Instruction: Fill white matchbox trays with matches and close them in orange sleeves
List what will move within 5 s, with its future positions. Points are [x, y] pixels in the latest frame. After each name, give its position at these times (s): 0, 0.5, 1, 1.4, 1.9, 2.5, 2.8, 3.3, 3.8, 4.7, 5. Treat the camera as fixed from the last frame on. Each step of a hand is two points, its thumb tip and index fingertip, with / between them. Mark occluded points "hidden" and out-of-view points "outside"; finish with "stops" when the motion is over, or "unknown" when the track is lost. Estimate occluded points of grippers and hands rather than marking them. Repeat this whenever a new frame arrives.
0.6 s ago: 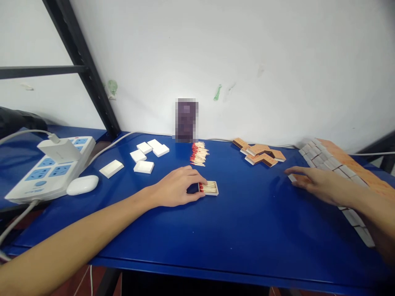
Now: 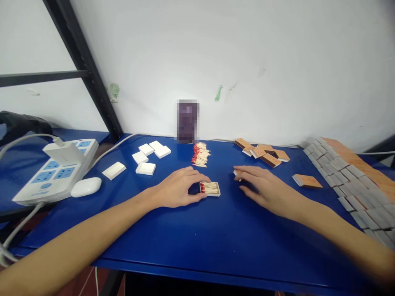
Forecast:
white tray filled with matches: [210, 189] [210, 189] [210, 194] [202, 205] hidden hidden hidden hidden hidden hidden hidden
orange matchbox sleeve: [239, 176] [229, 192] [224, 195] [212, 208] [241, 185] [311, 175] [308, 173] [304, 171] stops
empty white matchbox tray: [146, 169] [146, 169] [146, 169] [146, 169] [146, 169] [146, 169] [146, 169] [151, 173] [194, 199] [201, 198] [201, 199]
orange matchbox sleeve: hidden hidden hidden hidden hidden hidden hidden hidden [259, 151] [245, 160] [239, 164]
left hand: [207, 196]/[211, 183] [207, 196]/[212, 183] [210, 206]/[215, 187] [209, 227]/[216, 190] [211, 219]/[215, 188] [197, 176]/[196, 170] [164, 161]/[152, 162] [154, 181]/[153, 171] [200, 187]/[199, 181] [201, 211]/[197, 195] [197, 184]/[198, 181]
right hand: [243, 185]/[235, 179] [227, 198]/[219, 182] [222, 202]/[213, 190] [210, 217]/[204, 218] [248, 193]/[232, 182] [305, 180]/[293, 175] [300, 178]/[292, 165] [288, 170]/[291, 153] [263, 158]/[254, 144] [207, 168]/[203, 163] [203, 164]/[202, 160]

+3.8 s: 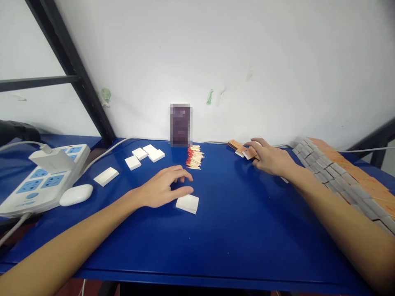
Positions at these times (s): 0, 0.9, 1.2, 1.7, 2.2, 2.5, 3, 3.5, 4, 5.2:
orange matchbox sleeve: [250, 153] [236, 163] [230, 167] stops
left hand: [193, 191]/[192, 184] [195, 214]/[190, 198] [190, 188]/[191, 185] [185, 188]/[190, 190] [180, 173]/[168, 179] [183, 177]/[177, 183] [179, 175]/[187, 181] [181, 177]/[188, 179] [177, 167]/[180, 173] [180, 179]/[185, 173]
right hand: [254, 159]/[245, 146] [200, 171]/[196, 166] [197, 167]/[196, 163] [192, 167]/[191, 162] [199, 166]/[196, 160] [203, 165]/[199, 160] [197, 170]/[193, 168] [197, 173]/[194, 176] [198, 174]/[195, 177] [198, 177]/[198, 179]

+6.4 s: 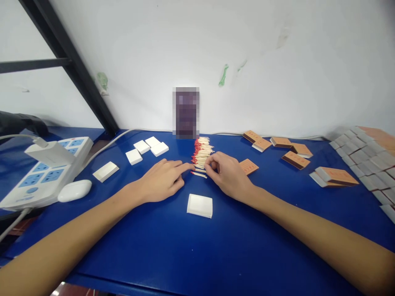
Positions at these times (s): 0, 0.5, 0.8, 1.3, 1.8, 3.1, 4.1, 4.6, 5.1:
left hand: [182, 176]/[194, 169] [179, 178]/[193, 174] [178, 178]/[192, 176] [179, 175]/[193, 166] [180, 176]/[193, 168] [180, 177]/[190, 176] [180, 174]/[193, 164] [183, 175]/[195, 168] [182, 174]/[195, 163]
right hand: [207, 165]/[209, 170] [205, 168]/[206, 173] [203, 167]/[204, 173] [204, 170]/[204, 175] [202, 170]/[203, 174] [205, 175]/[202, 177] [207, 168]/[202, 170] [208, 166]/[204, 172] [209, 165]/[202, 169]

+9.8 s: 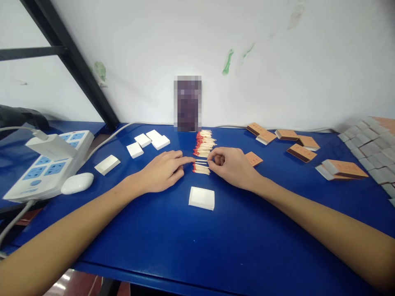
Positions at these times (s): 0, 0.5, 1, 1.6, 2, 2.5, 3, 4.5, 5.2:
single matchstick: hidden hidden hidden hidden hidden [197, 161] [187, 151] [191, 158] [191, 158]
left hand: [183, 166]/[197, 161] [187, 159]/[194, 152] [194, 160]/[191, 166] [193, 162]/[193, 163] [197, 166]/[199, 168] [193, 160]/[195, 164] [186, 152]/[187, 154] [177, 159]/[187, 160] [179, 163]/[190, 166]
right hand: [213, 163]/[211, 166] [210, 157]/[211, 163] [208, 161]/[207, 162] [207, 164]/[208, 169] [205, 168]/[206, 171] [205, 167]/[206, 171] [209, 160]/[208, 165] [205, 167]/[199, 159] [203, 167]/[198, 158]

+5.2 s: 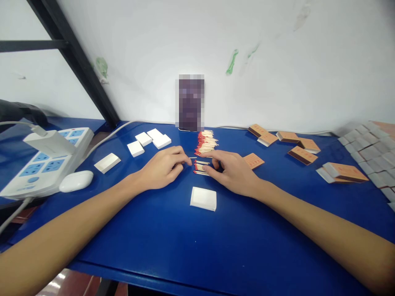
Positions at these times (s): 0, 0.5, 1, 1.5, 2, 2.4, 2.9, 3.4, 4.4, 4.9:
left hand: [181, 163]/[191, 166] [181, 164]/[192, 166] [181, 164]/[192, 165] [181, 164]/[195, 163] [182, 164]/[195, 162] [183, 161]/[191, 156] [184, 165]/[196, 163] [185, 166]/[197, 164] [181, 162]/[185, 156] [181, 162]/[186, 157]
right hand: [204, 167]/[199, 158] [204, 168]/[199, 159] [203, 167]/[200, 161] [206, 165]/[200, 160] [206, 163]/[201, 158] [207, 162]/[203, 164] [205, 164]/[200, 166] [205, 164]/[201, 168] [206, 169]/[200, 168] [207, 173]/[203, 167]

